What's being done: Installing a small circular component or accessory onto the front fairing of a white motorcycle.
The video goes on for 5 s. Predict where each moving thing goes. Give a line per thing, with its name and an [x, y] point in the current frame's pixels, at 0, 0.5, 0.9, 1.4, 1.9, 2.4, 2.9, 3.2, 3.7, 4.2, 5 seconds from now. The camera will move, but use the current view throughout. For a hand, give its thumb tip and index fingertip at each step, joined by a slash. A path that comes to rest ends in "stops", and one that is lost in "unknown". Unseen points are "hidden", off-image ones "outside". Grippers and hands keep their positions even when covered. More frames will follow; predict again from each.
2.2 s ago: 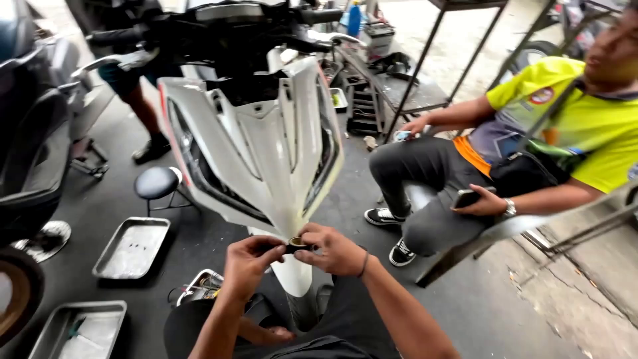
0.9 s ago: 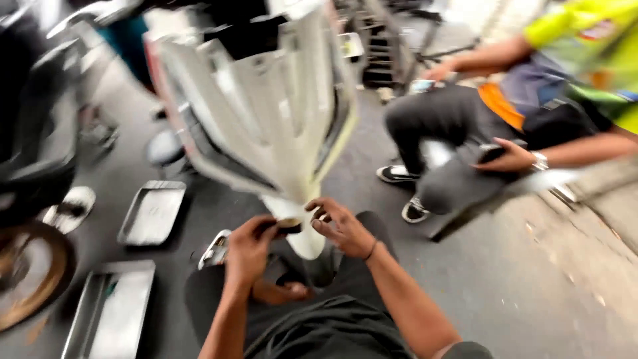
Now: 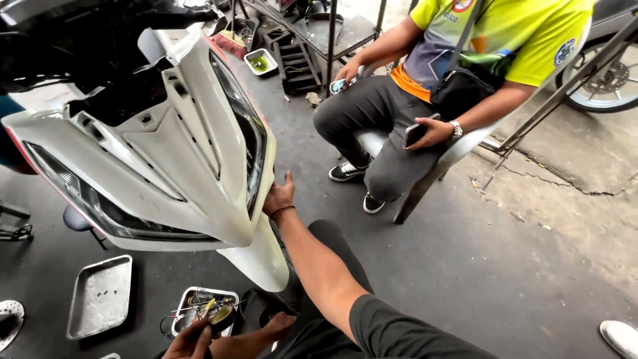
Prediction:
roll of black electrical tape: [222, 317] [231, 304] [247, 299] [214, 341] [267, 296] [273, 273] [246, 253] [243, 260] [242, 260] [237, 260] [238, 266]
left hand: [208, 326]/[208, 318] [218, 310]/[215, 303] [232, 305]/[233, 299] [201, 350]/[198, 344] [254, 302]/[254, 295] [262, 280]/[263, 275] [228, 274]/[219, 264] [225, 276]/[220, 268] [235, 275]/[221, 267] [221, 283]/[211, 273] [227, 275]/[218, 268]
right hand: [290, 169]/[257, 164] [278, 226]/[279, 232] [318, 195]/[285, 203] [295, 181]/[268, 189] [271, 310]/[270, 282] [273, 288]/[281, 281] [247, 267]/[265, 257] [249, 275]/[261, 263] [245, 278]/[260, 263] [239, 276]/[254, 267] [243, 286]/[255, 268]

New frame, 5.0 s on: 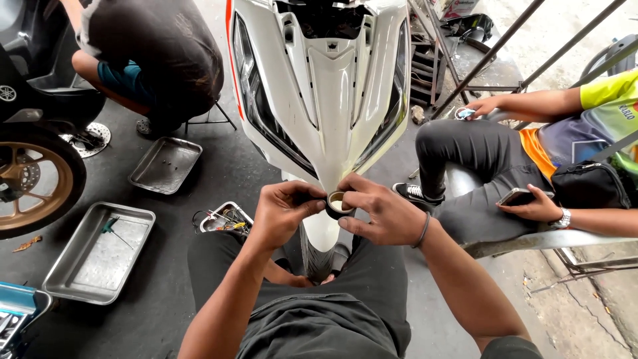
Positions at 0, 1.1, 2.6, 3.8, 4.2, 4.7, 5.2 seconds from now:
roll of black electrical tape: [340, 203] [341, 194] [349, 194] [357, 192] [352, 191] [356, 192] [353, 198]
left hand: [326, 204]/[322, 195] [327, 204]/[322, 195] [334, 202]/[326, 189] [340, 200]/[334, 185] [338, 196]/[334, 184] [328, 194]/[327, 184] [332, 200]/[332, 193]
right hand: [337, 221]/[350, 214] [340, 208]/[354, 205] [343, 210]/[357, 206] [352, 206]/[364, 203] [347, 204]/[362, 202] [347, 200]/[360, 206] [349, 212]/[349, 202]

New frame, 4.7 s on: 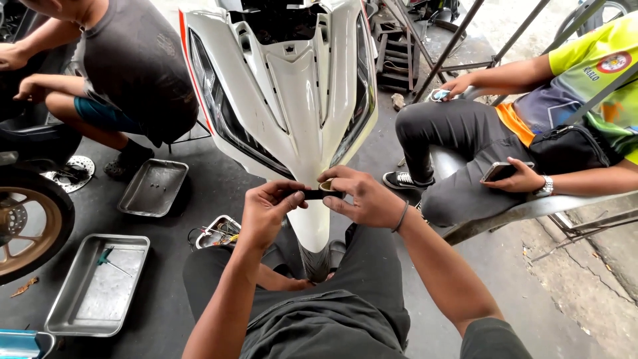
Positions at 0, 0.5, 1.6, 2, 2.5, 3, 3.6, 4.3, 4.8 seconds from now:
roll of black electrical tape: [332, 188] [331, 194] [321, 208] [318, 198] [286, 236] [248, 242] [271, 248] [330, 202] [339, 189]
left hand: [304, 194]/[303, 184] [311, 200]/[310, 193] [307, 210]/[306, 203] [296, 207]/[295, 200] [275, 236]/[273, 228] [233, 247]/[234, 243] [265, 251]/[262, 247] [310, 205]/[303, 196] [313, 197]/[308, 189]
right hand: [323, 198]/[338, 202] [328, 209]/[328, 200] [322, 222]/[323, 217] [318, 210]/[317, 201] [374, 179]/[357, 184] [359, 170]/[340, 168] [298, 242]/[297, 232] [325, 218]/[335, 212] [333, 208]/[349, 199]

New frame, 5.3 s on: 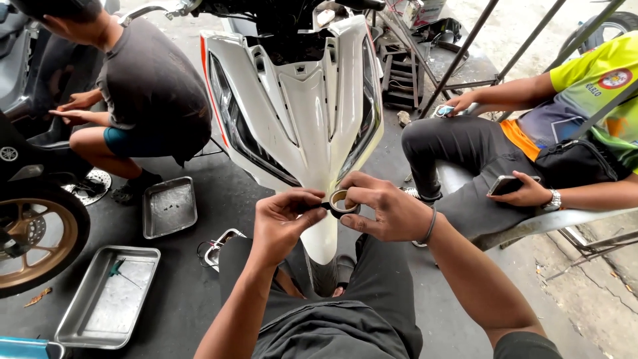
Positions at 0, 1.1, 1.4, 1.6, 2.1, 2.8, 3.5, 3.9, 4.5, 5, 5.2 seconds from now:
left hand: [327, 211]/[319, 200] [318, 212]/[315, 203] [321, 215]/[316, 204] [320, 218]/[313, 208] [317, 213]/[314, 205] [315, 216]/[307, 205] [326, 213]/[319, 203] [324, 206]/[320, 196] [330, 208]/[323, 197] [316, 212]/[312, 201] [318, 213]/[316, 203]
right hand: [340, 220]/[355, 213] [334, 222]/[348, 215] [332, 224]/[344, 217] [332, 217]/[344, 213] [332, 223]/[345, 216] [334, 218]/[347, 217] [336, 214]/[351, 208] [338, 210]/[352, 206] [339, 215]/[353, 209] [333, 220]/[331, 207] [334, 223]/[332, 211]

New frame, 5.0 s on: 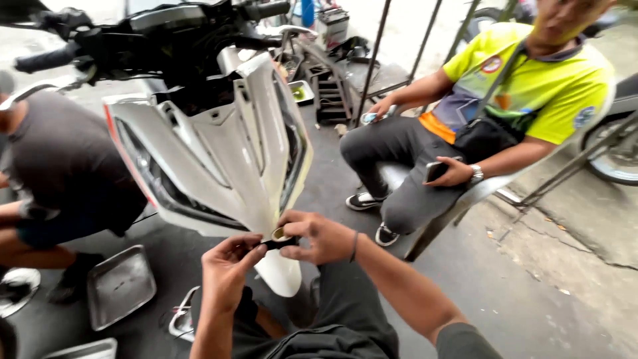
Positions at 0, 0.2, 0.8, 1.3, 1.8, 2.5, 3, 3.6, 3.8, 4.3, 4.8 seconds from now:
roll of black electrical tape: [284, 237] [283, 239] [276, 245] [273, 246] [282, 248] [286, 256] [276, 259] [285, 245] [292, 246] [302, 223] [312, 232]
left hand: [266, 248]/[260, 239] [268, 249]/[264, 240] [265, 256]/[262, 249] [261, 257]/[258, 250] [268, 256]/[265, 251] [270, 259]/[266, 254] [262, 261]/[258, 256] [272, 249]/[268, 244] [278, 250]/[274, 245] [293, 237]/[279, 228] [301, 245]/[288, 234]
right hand: [282, 253]/[278, 240] [283, 255]/[279, 244] [279, 263]/[281, 251] [276, 264]/[278, 253] [282, 265]/[277, 251] [288, 269]/[282, 254] [323, 233]/[299, 205] [280, 258]/[280, 253] [288, 256]/[296, 257] [299, 240]/[316, 233] [310, 248]/[325, 239]

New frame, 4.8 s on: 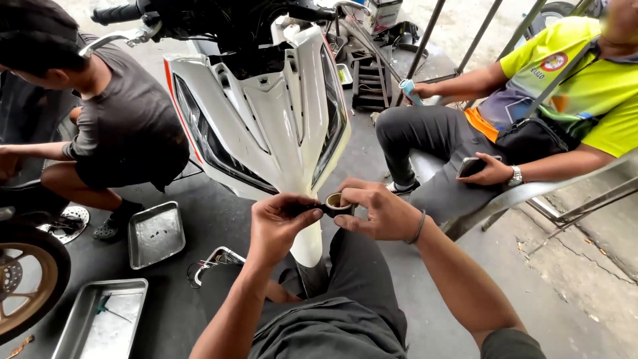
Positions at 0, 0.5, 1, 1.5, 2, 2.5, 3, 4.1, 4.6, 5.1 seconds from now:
roll of black electrical tape: [338, 204] [331, 207] [335, 204] [332, 204] [327, 201] [325, 207] [323, 207] [324, 205] [322, 206] [318, 207]
left hand: [326, 214]/[315, 203] [322, 217]/[314, 205] [311, 217]/[306, 206] [316, 214]/[310, 204] [312, 216]/[307, 206] [313, 219]/[307, 207] [304, 218]/[299, 209] stops
right hand: [334, 219]/[350, 213] [324, 223]/[340, 216] [330, 217]/[342, 216] [327, 221]/[344, 214] [323, 216]/[337, 210] [318, 222]/[335, 216] [322, 217]/[335, 214] [318, 217]/[333, 212] stops

